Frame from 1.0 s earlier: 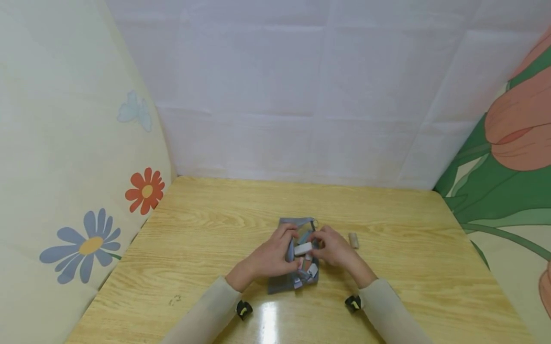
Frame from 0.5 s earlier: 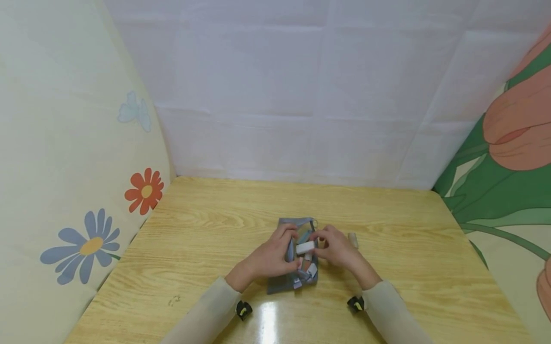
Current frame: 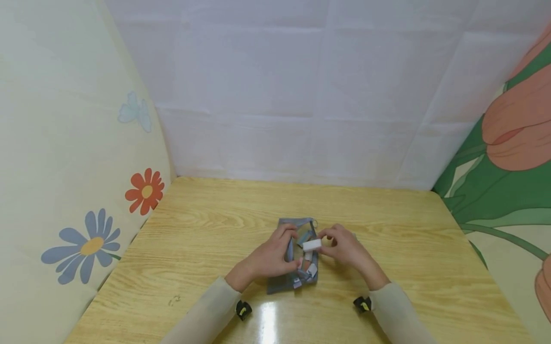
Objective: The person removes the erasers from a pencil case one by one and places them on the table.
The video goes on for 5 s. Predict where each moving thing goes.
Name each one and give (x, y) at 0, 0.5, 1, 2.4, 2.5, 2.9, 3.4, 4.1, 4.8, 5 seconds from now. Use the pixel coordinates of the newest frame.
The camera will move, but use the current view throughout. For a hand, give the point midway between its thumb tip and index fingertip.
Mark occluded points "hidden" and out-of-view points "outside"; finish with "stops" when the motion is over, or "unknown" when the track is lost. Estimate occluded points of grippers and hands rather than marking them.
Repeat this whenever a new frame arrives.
wide white eraser: (312, 245) (321, 242) (337, 241) (365, 239) (366, 238) (370, 235) stops
right hand: (309, 245) (319, 243) (334, 241) (361, 241) (362, 240) (366, 237) stops

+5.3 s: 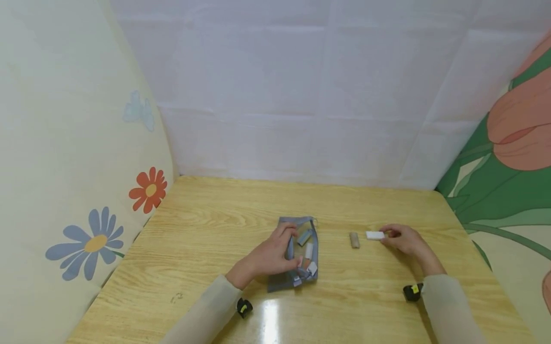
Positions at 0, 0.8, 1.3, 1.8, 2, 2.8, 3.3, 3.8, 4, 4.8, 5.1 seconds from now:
right hand: (373, 236) (373, 231) (366, 230) (357, 232) (354, 233) (341, 239) (332, 246) (325, 252) (322, 254) (311, 263) (308, 266)

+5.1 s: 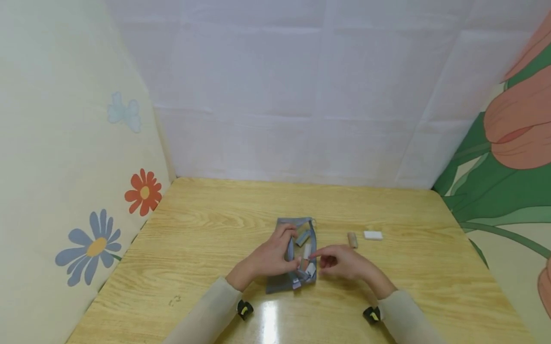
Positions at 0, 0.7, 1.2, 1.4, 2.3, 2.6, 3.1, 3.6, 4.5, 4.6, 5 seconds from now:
slim white eraser: (310, 270) (310, 270) (310, 270) (310, 270) (311, 270) (311, 270) (310, 272) (311, 272) (319, 264) (321, 264) (326, 262)
right hand: (306, 266) (303, 269) (302, 269) (303, 268) (305, 269) (305, 269) (304, 271) (306, 270) (316, 264) (317, 263) (324, 261)

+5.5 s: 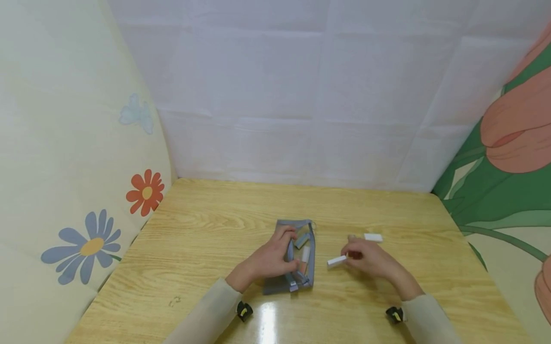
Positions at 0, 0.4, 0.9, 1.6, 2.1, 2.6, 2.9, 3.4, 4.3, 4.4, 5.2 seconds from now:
slim white eraser: (337, 260) (344, 256) (354, 252) (367, 248) (375, 247) (376, 246) (376, 247) (376, 248) hidden hidden hidden
right hand: (334, 260) (342, 258) (351, 253) (364, 249) (370, 249) (372, 249) (372, 249) (372, 249) (348, 235) (345, 234) (323, 235)

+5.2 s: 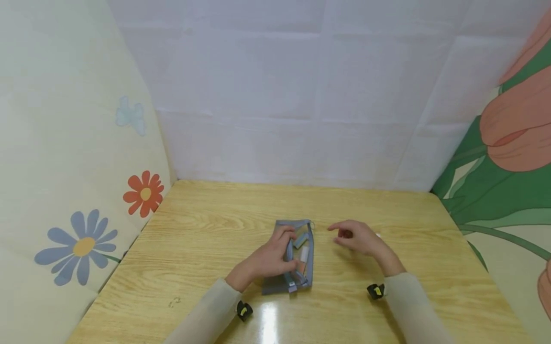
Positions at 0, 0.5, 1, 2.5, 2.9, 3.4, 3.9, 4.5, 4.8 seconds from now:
right hand: (322, 235) (313, 235) (307, 236) (295, 238) (295, 239) (297, 240) (299, 239) (301, 240) (304, 241)

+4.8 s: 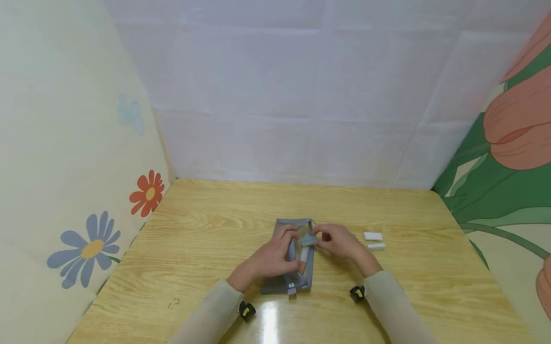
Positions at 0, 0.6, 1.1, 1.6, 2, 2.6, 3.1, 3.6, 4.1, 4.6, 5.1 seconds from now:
blue-gray eraser: (309, 242) (318, 244) (324, 246) (330, 247) (336, 248) (343, 248) (348, 250) (352, 253) (357, 257) (360, 260) (361, 262)
right hand: (304, 241) (313, 243) (321, 246) (326, 247) (332, 247) (339, 249) (344, 249) (348, 252) (352, 257) (355, 260) (357, 264)

